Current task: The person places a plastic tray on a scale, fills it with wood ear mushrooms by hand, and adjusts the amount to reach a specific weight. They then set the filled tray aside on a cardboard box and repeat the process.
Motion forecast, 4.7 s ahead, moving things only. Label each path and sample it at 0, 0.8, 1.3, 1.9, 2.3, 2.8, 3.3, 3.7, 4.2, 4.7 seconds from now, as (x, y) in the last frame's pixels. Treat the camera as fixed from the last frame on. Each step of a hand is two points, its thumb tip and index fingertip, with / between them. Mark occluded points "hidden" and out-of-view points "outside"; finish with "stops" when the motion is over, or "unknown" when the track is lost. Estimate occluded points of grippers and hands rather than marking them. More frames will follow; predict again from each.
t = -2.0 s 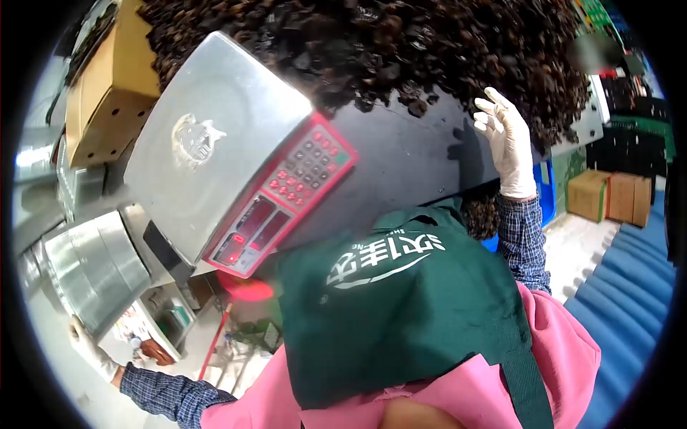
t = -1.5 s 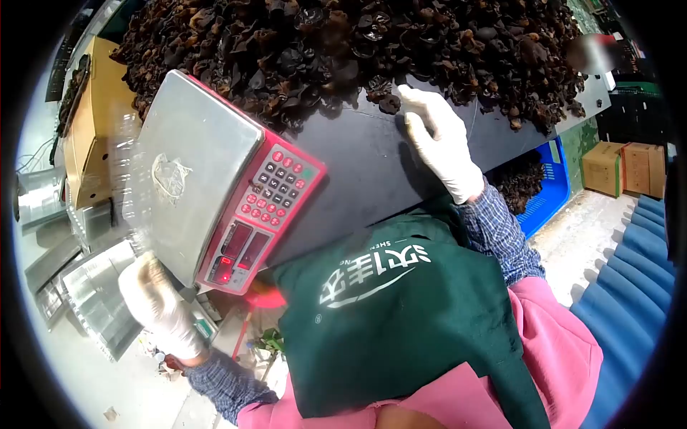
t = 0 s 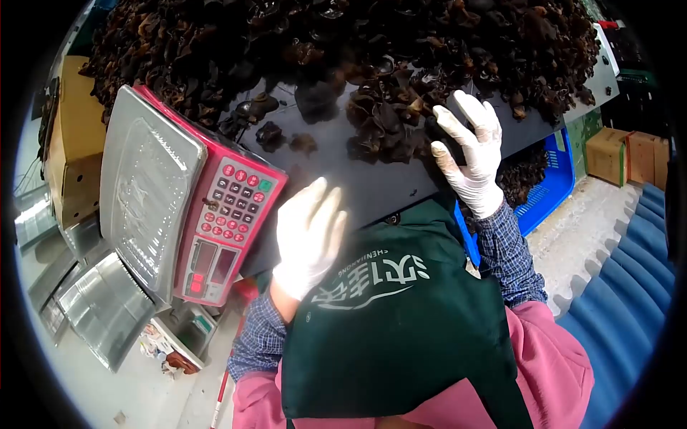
handful of wood ear mushrooms: (386, 118) (386, 118) (349, 115) (348, 122) (358, 132) (137, 222) (146, 211) stops
left hand: (338, 214)/(337, 191) (363, 204)/(347, 166) (376, 150)/(310, 78) (368, 145)/(333, 83) (371, 147)/(327, 88) (156, 237)/(114, 214) (106, 268)/(90, 239) (108, 268)/(95, 245) (125, 257)/(120, 239) (110, 286)/(98, 262)
right hand: (432, 142)/(434, 111) (458, 125)/(468, 97) (360, 136)/(369, 79) (353, 130)/(356, 86) (340, 121)/(340, 77) (131, 216)/(120, 201) (90, 167)/(89, 159) (124, 195)/(105, 191) (428, 86)/(407, 59) (448, 126)/(448, 98)

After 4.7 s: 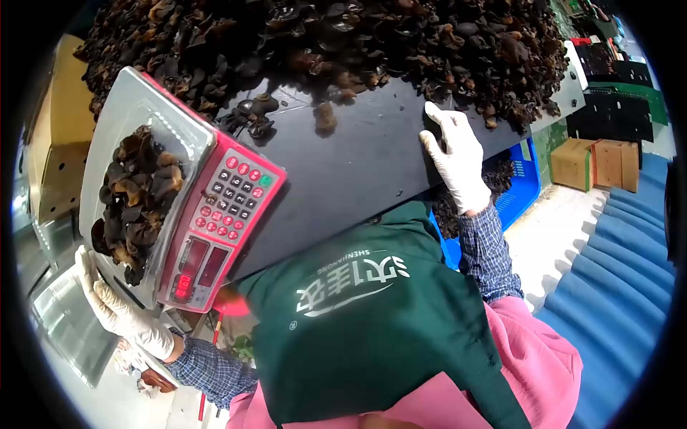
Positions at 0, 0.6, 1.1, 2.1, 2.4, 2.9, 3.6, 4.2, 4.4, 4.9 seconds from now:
large brown wood ear piece: hidden hidden hidden (320, 76) (371, 81) (398, 100) hidden hidden hidden hidden
few dark wood ear pieces: (253, 116) (253, 116) (253, 116) (253, 116) (253, 116) (253, 116) (253, 116) (266, 97) (192, 118) (96, 202)
left hand: (93, 283)/(79, 257) (102, 292)/(88, 275) (100, 299)/(86, 285) (101, 310)/(85, 295) (106, 300)/(88, 287) (105, 298)/(89, 283) (100, 315)/(81, 303) (106, 308)/(87, 303) (110, 309)/(90, 304) (120, 309)/(98, 303)
right hand: (429, 132)/(430, 108) (329, 128)/(330, 107) (385, 135)/(386, 112) (348, 85)/(343, 98) (380, 105)/(365, 100) (409, 113)/(374, 121) (269, 143)/(251, 84) (262, 105)/(264, 84) (182, 143)/(170, 111) (92, 216)/(77, 207)

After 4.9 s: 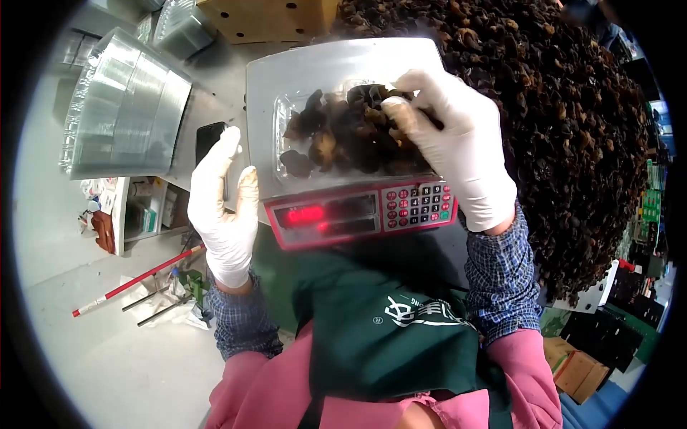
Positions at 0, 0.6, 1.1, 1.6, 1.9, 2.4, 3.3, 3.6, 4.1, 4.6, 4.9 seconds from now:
clear plastic tray: (354, 134) (354, 134) (354, 134) (354, 134) (354, 134) (354, 134) (354, 134) (354, 134) (354, 134) (368, 144) (359, 128)
handful of wood ear mushrooms: (349, 131) (349, 131) (349, 131) (349, 131) (349, 131) (349, 131) (349, 131) (349, 131) (349, 131) (364, 138) (357, 120)
glossy dark wood ear clump: hidden hidden hidden hidden hidden (504, 184) (513, 185) (435, 129) (428, 125) (422, 123) (413, 101)
left hand: (241, 169)/(230, 137) (327, 147)/(331, 118) (317, 149)/(310, 114) (266, 131)/(237, 93) (310, 158)/(272, 86) (340, 159)/(341, 114) (303, 152)/(284, 89) (279, 149)/(248, 93) (240, 156)/(217, 111) (282, 159)/(283, 153) (260, 148)/(262, 138)
right hand: (393, 105)/(399, 84) (423, 111)/(419, 84) (445, 106)/(450, 74) (514, 140)/(497, 101) (520, 181)/(520, 156) (517, 201)/(518, 186) (529, 183)/(520, 178) (437, 136)/(431, 130) (512, 117)/(501, 102) (458, 154)/(455, 162) (457, 140)/(456, 143)

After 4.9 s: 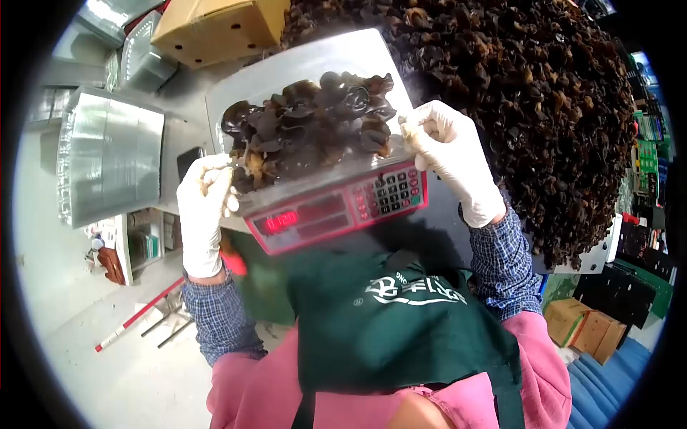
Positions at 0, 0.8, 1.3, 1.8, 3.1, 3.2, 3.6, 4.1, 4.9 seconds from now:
clear plastic tray: (311, 134) outside outside stops
clear plastic tray: (72, 156) (72, 156) (67, 160) (66, 145) (337, 117) stops
handful of wood ear mushrooms: (308, 127) outside outside stops
left hand: (227, 170)/(228, 160) (150, 48)/(153, 43) (74, 193)/(73, 194) (59, 180)/(60, 181) (467, 231)/(485, 215) (455, 227)/(473, 200) (458, 235)/(463, 184) (449, 237)/(457, 184) (451, 243)/(457, 187)
right hand: (405, 128)/(407, 131) outside outside (566, 155)/(549, 138) (508, 218)/(523, 204) (495, 218)/(504, 199) (477, 189)/(488, 165) (508, 233)/(507, 218) (492, 230)/(499, 215)

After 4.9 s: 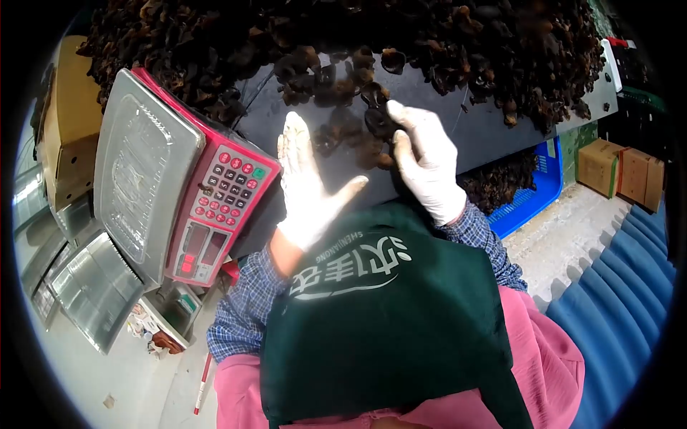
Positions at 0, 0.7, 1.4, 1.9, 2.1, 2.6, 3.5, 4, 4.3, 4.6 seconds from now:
handful of wood ear mushrooms: (346, 113) (326, 118) (329, 127) (329, 127) (329, 127) (329, 127) (329, 127) (340, 121) (328, 127) (339, 111)
left hand: (360, 180)/(301, 119) (362, 176)/(291, 121) (368, 177)/(288, 113) unknown
right hand: (403, 134)/(394, 110) (333, 91)/(310, 59) (358, 90)/(335, 70) (326, 90)/(320, 61) (344, 78)/(335, 70) (481, 133)/(477, 100) (459, 87)/(451, 64) (384, 138)/(372, 125) (336, 101)/(330, 72) (337, 187)/(319, 161)

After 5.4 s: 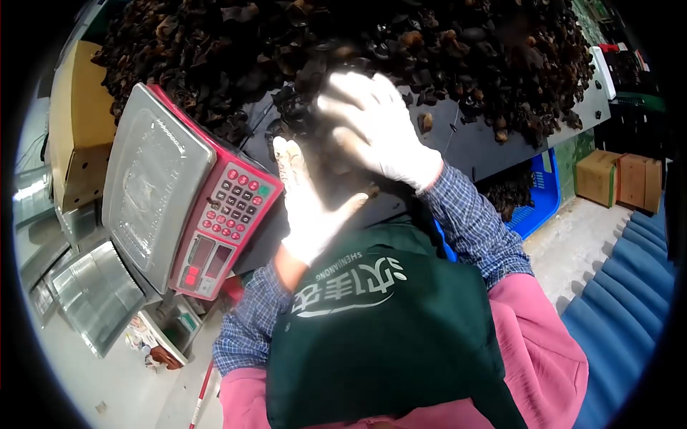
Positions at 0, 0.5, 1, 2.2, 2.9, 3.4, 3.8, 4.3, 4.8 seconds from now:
handful of wood ear mushrooms: (327, 145) (349, 134) (341, 113) (131, 179) (148, 188) stops
small dark wood ear clump: hidden hidden hidden hidden hidden hidden (120, 167) (265, 150) (210, 186)
left hand: (364, 196)/(296, 141) (362, 182)/(289, 124) (342, 142)/(308, 73) (140, 201)/(82, 172) (145, 246)/(96, 222) (126, 245)/(92, 228) (122, 258)/(89, 244) (106, 258)/(92, 247) (103, 234)/(92, 217)
right hand: (338, 132)/(327, 100) (377, 174)/(390, 101) (357, 133)/(339, 77) (136, 194)/(89, 193) (105, 152)/(104, 136) (176, 170)/(160, 109) (169, 133)/(146, 126) (304, 142)/(273, 117) (153, 137)/(127, 123)

